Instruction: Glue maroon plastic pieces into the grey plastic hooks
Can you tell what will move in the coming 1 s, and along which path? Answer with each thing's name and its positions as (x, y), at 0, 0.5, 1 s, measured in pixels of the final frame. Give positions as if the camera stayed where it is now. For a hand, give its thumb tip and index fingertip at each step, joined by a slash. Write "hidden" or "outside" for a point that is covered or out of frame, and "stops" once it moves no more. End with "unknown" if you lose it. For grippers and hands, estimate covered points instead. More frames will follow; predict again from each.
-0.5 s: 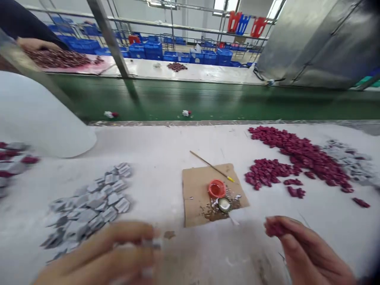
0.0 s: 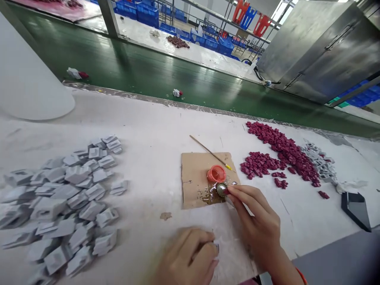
maroon plastic piece: (229, 191) (234, 212) (217, 244)
left hand: (206, 248)/(214, 255) (206, 250)/(215, 244) (207, 250)/(214, 241)
right hand: (236, 197)/(228, 191) (240, 221)/(233, 214) (227, 250)/(219, 245)

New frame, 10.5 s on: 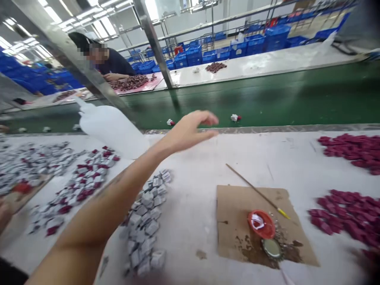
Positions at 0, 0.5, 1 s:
grey plastic hook: hidden (169, 284) outside
left hand: (215, 139)/(215, 130) outside outside

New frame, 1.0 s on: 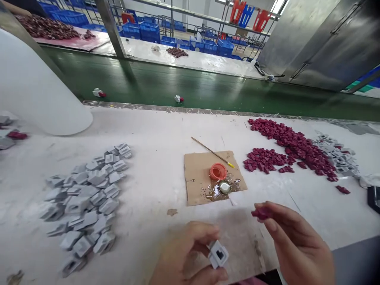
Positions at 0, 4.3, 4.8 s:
maroon plastic piece: hidden (236, 192) (227, 185)
right hand: (264, 216)/(264, 207) (243, 195)/(239, 190) (235, 188)/(228, 185)

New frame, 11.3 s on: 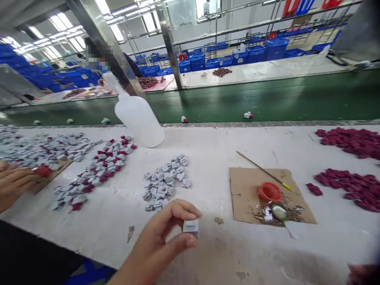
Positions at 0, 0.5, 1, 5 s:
grey plastic hook: (191, 228) (227, 251) (264, 274) hidden
maroon plastic piece: hidden (304, 230) (282, 210) hidden

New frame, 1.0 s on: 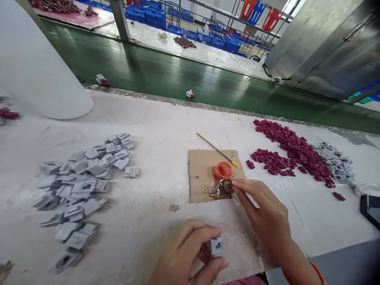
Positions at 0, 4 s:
right hand: (239, 188)/(233, 186) (247, 195)/(245, 188)

